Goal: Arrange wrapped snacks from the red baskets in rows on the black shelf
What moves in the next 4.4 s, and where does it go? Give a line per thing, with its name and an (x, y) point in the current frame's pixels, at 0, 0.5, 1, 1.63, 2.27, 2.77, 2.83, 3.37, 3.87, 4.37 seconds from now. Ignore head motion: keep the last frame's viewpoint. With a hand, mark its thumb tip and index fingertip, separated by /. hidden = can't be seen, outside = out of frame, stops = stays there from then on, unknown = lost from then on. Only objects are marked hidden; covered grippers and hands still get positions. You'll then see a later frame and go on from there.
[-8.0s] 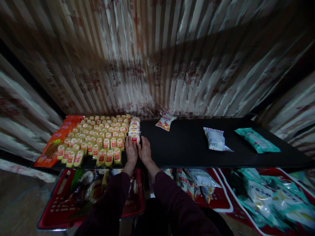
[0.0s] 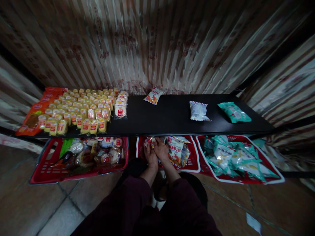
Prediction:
round white wrapped cake with red label: (152, 142) (153, 143) (156, 143) (161, 147) (155, 140) (156, 140) (154, 139) (149, 137) (145, 136) (139, 140)
right hand: (156, 141)/(154, 138) (159, 142)/(158, 137) (162, 142)/(159, 137) (163, 138)/(161, 134) (170, 131)/(160, 131) unknown

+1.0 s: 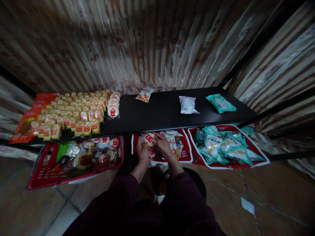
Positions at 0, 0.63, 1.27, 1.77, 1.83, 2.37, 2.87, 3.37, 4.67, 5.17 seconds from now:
round white wrapped cake with red label: (150, 139) (153, 141) (147, 135) (148, 135) (147, 134) (141, 133) (137, 133) (132, 137) (126, 134) (121, 130)
right hand: (155, 137)/(152, 133) (154, 132)/(152, 130) (160, 125)/(151, 127) unknown

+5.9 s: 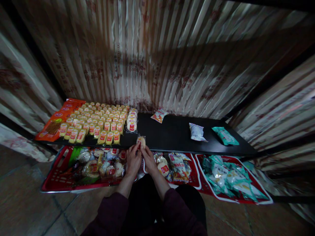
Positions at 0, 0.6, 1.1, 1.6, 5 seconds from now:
round white wrapped cake with red label: (141, 142) (137, 139) (133, 131) (131, 131) (130, 131)
left hand: (139, 149)/(140, 143) (133, 147)/(135, 141) (130, 139)/(131, 132) (131, 139)/(131, 131) unknown
right hand: (142, 147)/(140, 143) (143, 139)/(140, 138) (138, 132)/(136, 132) (136, 131)/(135, 129) unknown

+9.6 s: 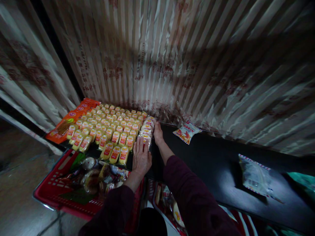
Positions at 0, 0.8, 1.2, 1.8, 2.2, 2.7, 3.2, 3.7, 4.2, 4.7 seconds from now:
round white wrapped cake with red label: (144, 141) (140, 146) stops
round white wrapped cake with red label: (180, 210) (180, 210) (180, 210) (179, 202) (176, 205) (175, 205) (176, 207) (174, 204) stops
left hand: (148, 153)/(148, 140) (142, 171)/(144, 158) (151, 199)/(155, 188) (171, 224)/(174, 211) (173, 219)/(173, 202) (172, 217)/(173, 207) (176, 213)/(177, 201) (172, 210)/(169, 196) (170, 214)/(169, 196) (173, 215)/(173, 203)
right hand: (157, 122)/(155, 120) (148, 158)/(145, 150) (161, 192)/(155, 179) (182, 225)/(177, 213) (191, 229)/(188, 210) (190, 225)/(186, 206) (189, 226)/(188, 210) (191, 224)/(187, 220) (187, 227)/(184, 218) (190, 228)/(187, 218)

